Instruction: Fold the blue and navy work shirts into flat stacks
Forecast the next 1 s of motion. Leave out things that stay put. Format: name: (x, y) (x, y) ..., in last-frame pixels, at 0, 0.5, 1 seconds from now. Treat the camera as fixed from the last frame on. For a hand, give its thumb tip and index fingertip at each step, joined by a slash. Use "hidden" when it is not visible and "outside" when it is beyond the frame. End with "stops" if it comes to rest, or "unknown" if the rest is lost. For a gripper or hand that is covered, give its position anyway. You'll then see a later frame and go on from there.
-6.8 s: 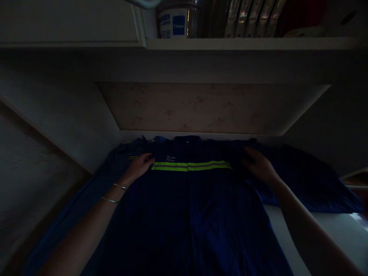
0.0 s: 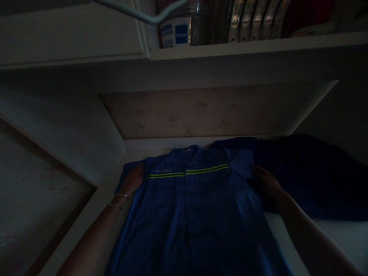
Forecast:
blue work shirt with thin stripes: (189, 215) (186, 214) (186, 206)
left hand: (142, 170)/(143, 166) (134, 171)/(133, 165) (144, 165)/(141, 168)
right hand: (253, 172)/(250, 165) (246, 159)/(246, 154) (242, 166)/(244, 163)

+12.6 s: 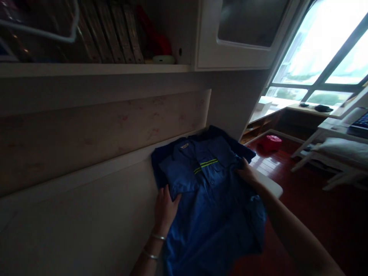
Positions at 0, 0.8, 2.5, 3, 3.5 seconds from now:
navy work shirt with reflective stripe: (227, 142) (227, 142) (204, 160) (205, 159) (201, 165)
blue work shirt with thin stripes: (213, 203) outside outside stops
left hand: (178, 194)/(172, 189) outside (77, 219)/(80, 216) outside outside
right hand: (234, 167)/(239, 158) (152, 191)/(147, 182) (158, 155)/(164, 151) (162, 153)/(167, 152) (192, 176)/(193, 177)

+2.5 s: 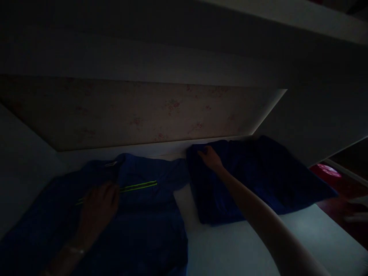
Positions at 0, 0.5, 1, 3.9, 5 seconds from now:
navy work shirt with reflective stripe: (256, 178) (257, 177) (268, 189) hidden (118, 255)
left hand: (117, 195)/(118, 191) outside outside unknown
right hand: (198, 153)/(203, 150) (201, 152)/(205, 152) (252, 199)/(250, 199) (196, 173)/(178, 155) (191, 170)/(186, 172)

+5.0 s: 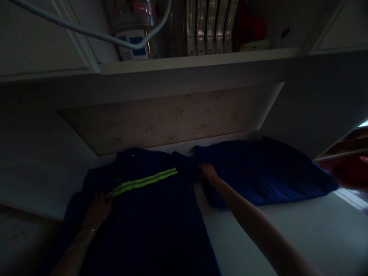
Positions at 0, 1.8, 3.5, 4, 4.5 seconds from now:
navy work shirt with reflective stripe: (147, 222) (156, 199) (156, 199) hidden hidden
navy work shirt with sleeve patch: (265, 172) (281, 223) outside (123, 272) (140, 209)
left hand: (110, 200)/(109, 194) (236, 200)/(232, 188) outside unknown
right hand: (199, 165)/(195, 168) (324, 231)/(307, 217) unknown

